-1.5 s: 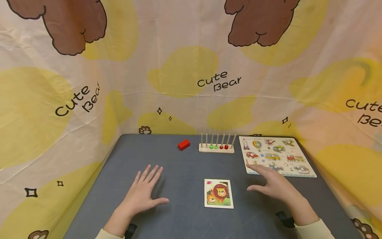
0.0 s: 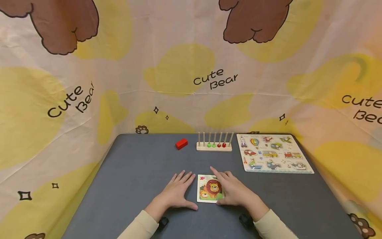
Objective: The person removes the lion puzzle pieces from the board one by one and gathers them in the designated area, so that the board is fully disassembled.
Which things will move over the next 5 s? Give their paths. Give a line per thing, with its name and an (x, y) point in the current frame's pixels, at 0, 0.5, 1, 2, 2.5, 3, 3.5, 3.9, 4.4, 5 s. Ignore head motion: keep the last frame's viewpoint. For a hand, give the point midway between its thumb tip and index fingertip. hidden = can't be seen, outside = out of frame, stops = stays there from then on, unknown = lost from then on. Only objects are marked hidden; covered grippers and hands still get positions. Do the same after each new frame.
left hand: (194, 190) (196, 188) (195, 187) (196, 183) stops
right hand: (211, 186) (206, 182) (196, 180) (196, 180) (195, 179) (193, 179) (196, 180) (196, 179) stops

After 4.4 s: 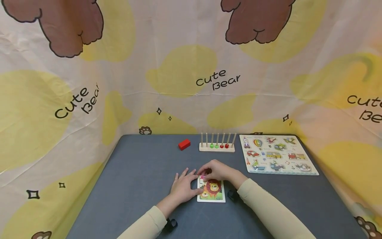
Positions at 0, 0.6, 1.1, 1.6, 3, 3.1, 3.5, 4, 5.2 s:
puzzle piece with pink mark: (203, 178) (204, 177) (205, 178) (202, 173) (210, 174) (211, 174) (216, 173) (224, 174) (238, 180)
right hand: (199, 179) (201, 178) (202, 180) (199, 172) (206, 171) (207, 171) (212, 170) (220, 171) (234, 177)

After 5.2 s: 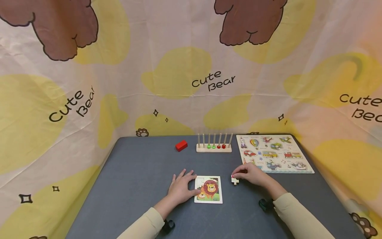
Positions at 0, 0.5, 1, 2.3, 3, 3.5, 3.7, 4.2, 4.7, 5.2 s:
white puzzle piece with mane: (208, 181) (208, 181) (208, 181) (208, 181) (208, 181) (207, 180) (207, 180) (206, 178) (205, 174) (215, 173)
right hand: (231, 177) (231, 180) (232, 180) (209, 176) (203, 181) (203, 182) (204, 182) (201, 179) (203, 174) (213, 173)

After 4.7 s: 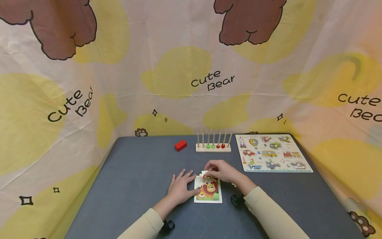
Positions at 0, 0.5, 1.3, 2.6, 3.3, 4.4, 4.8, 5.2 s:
white puzzle piece with mane: (205, 174) (215, 173) (226, 172) (247, 180) stops
right hand: (203, 174) (212, 172) (225, 172) (246, 179) (245, 180) (245, 183) (242, 179) (235, 172)

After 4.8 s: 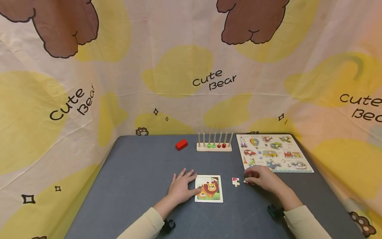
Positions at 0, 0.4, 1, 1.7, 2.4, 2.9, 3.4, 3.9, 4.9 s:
puzzle piece with green leaves: (216, 180) (216, 180) (216, 180) (215, 180) (215, 179) (215, 178) (214, 178) (216, 174) (229, 172)
right hand: (243, 178) (236, 172) (218, 173) (209, 180) (210, 181) (212, 180) (209, 178) (211, 172) (224, 169)

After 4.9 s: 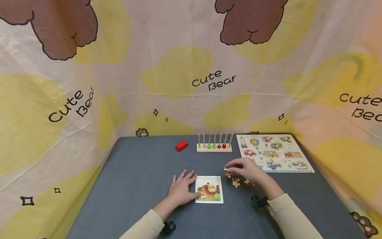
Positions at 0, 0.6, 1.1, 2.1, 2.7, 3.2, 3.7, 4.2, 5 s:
puzzle piece with green leaves: (229, 173) (233, 172) (238, 172) (252, 176) (262, 181) stops
right hand: (224, 170) (229, 169) (235, 170) (249, 174) (258, 177) (259, 177) (258, 179) (255, 172) (236, 170)

